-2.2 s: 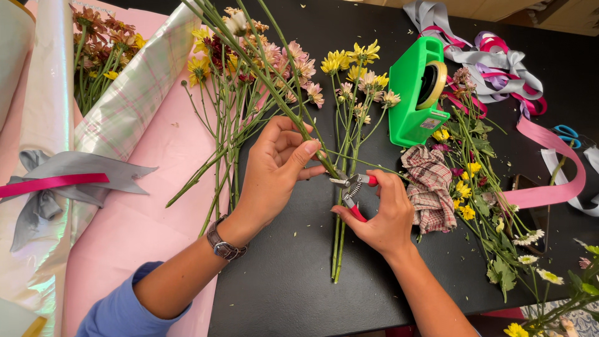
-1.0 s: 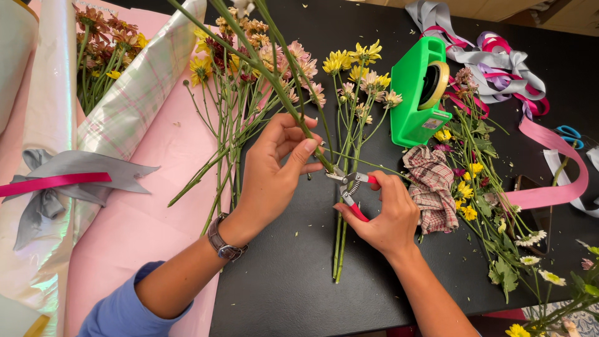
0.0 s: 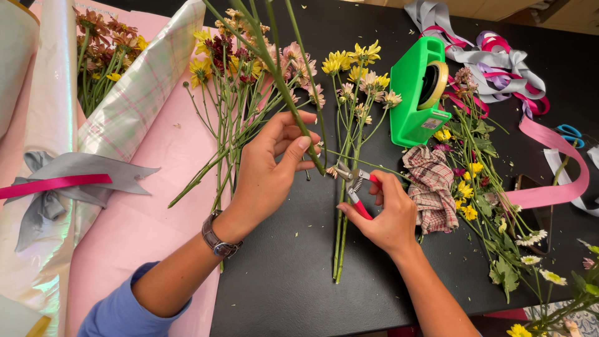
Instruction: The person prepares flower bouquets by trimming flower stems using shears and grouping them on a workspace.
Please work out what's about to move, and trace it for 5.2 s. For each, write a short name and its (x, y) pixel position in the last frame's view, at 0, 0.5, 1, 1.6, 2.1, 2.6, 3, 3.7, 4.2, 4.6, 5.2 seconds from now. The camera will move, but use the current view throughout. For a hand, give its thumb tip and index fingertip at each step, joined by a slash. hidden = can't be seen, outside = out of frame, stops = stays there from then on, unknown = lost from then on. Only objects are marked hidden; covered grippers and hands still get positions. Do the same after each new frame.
red-handled pruning shears: (355, 184) (352, 195) (352, 196) (392, 182) (404, 174) (406, 173) (411, 174) (407, 179) (362, 195) (335, 208) (339, 205)
white flower stem: (282, 84) (277, 91) (286, 94) (241, 100) (232, 122) stops
yellow flower stem: (348, 140) (348, 140) (348, 140) (348, 140) (348, 140) (356, 145) (406, 95) (366, 68) (295, 74) (268, 83) (248, 86)
left hand: (307, 137)/(313, 120) (307, 139)/(317, 120) (315, 146)/(325, 128) (235, 149)/(231, 144) (337, 198)/(318, 199) (336, 208)/(328, 207) (326, 172)/(318, 167) (319, 148)/(337, 147) (309, 131)/(311, 121) (301, 132)/(292, 128) (293, 129)/(282, 127)
right hand: (342, 204)/(369, 177) (333, 218)/(357, 182) (336, 214)/(354, 193) (368, 197)/(385, 174) (381, 188)/(393, 168) (383, 188)/(397, 162) (388, 188)/(401, 160) (382, 195)/(398, 161) (340, 218)/(366, 173) (318, 227)/(346, 186) (320, 227)/(352, 184)

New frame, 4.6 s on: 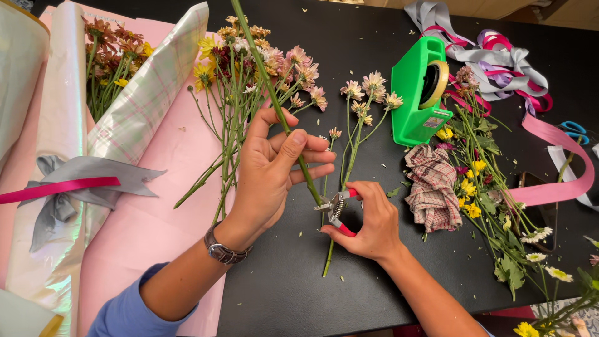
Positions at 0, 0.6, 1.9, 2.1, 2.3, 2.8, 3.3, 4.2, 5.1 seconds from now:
red-handled pruning shears: (337, 208) (341, 205) (350, 198) (356, 195) (342, 200) (336, 204) (337, 202) (333, 203) (389, 169)
yellow flower stem: (269, 86) (250, 89) (233, 89) (237, 90) (258, 86) (269, 86) (265, 86) (269, 86) (292, 109)
left hand: (301, 133)/(293, 129) (294, 130)/(283, 128) (287, 129)/(281, 130) (289, 129)/(286, 124) (302, 133)/(295, 129) (309, 138)/(304, 133) (306, 136)/(300, 131) (305, 137)/(301, 131) (276, 167)/(252, 143)
right hand: (320, 226)/(347, 185) (323, 226)/(353, 184) (331, 223)/(350, 190) (337, 217)/(358, 182) (329, 226)/(348, 189) (326, 231)/(340, 198) (328, 231)/(341, 196) (329, 228)/(343, 203) (371, 186)/(396, 165)

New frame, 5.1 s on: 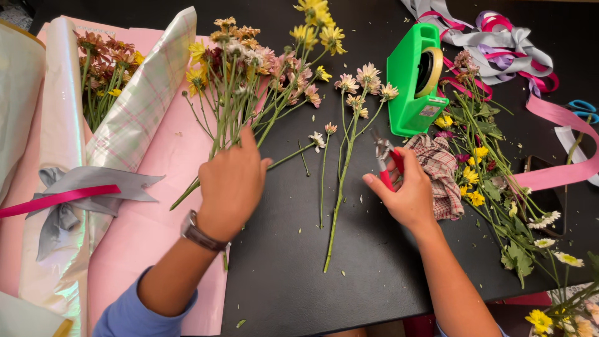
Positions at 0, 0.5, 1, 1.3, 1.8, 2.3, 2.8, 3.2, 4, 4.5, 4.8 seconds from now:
red-handled pruning shears: (384, 159) (388, 157) (385, 166) (369, 172) (357, 179) (351, 182) (352, 181) (379, 168) (352, 182) (344, 184) (346, 184)
yellow flower stem: (281, 105) (263, 110) stops
pale pink flower stem: (346, 163) (345, 162) (323, 76) (322, 90) (321, 94) (329, 92) (322, 94) (348, 97) (262, 80) (231, 79) (226, 82)
left hand: (268, 164)/(243, 141) (332, 212)/(316, 211) (313, 149)/(315, 152) (327, 163)/(334, 168) (327, 165)/(340, 149) (329, 173)/(336, 144) (332, 172)/(337, 142) (331, 182)/(344, 160) (291, 133)/(299, 114) (282, 129)/(281, 114) (281, 128)/(279, 115)
right hand: (365, 177)/(391, 154) (371, 173)/(395, 152) (366, 182)/(391, 152) (350, 193)/(372, 160) (342, 203)/(362, 166) (336, 200)/(359, 176) (336, 203)/(357, 172) (358, 185)/(384, 153) (337, 204)/(356, 168) (331, 206)/(350, 172) (332, 206)/(353, 174)

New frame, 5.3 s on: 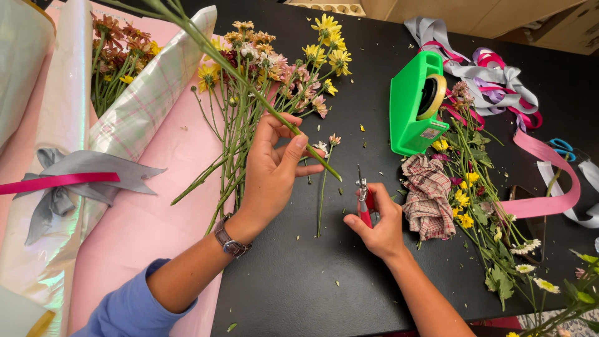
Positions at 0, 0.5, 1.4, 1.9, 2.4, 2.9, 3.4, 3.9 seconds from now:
red-handled pruning shears: (362, 197) (342, 198) (337, 203) (342, 202) (341, 202) (346, 197) (384, 168) (382, 170)
pale pink flower stem: (248, 85) (280, 88) (285, 88) (280, 89) (271, 92) (247, 96) (326, 90) (308, 112)
left hand: (302, 135)/(300, 123) (311, 141)/(311, 129) (314, 145)/(314, 132) (311, 138)/(300, 128) (311, 142)/(294, 132) (310, 141)/(294, 134) (303, 174)/(301, 159) (296, 183)/(284, 159)
right hand: (344, 215)/(359, 196) (333, 221)/(352, 194) (328, 226)/(346, 200) (331, 222)/(353, 188) (330, 218)/(356, 189) (334, 216)/(356, 199) (367, 189)/(402, 167) (369, 185)/(408, 165)

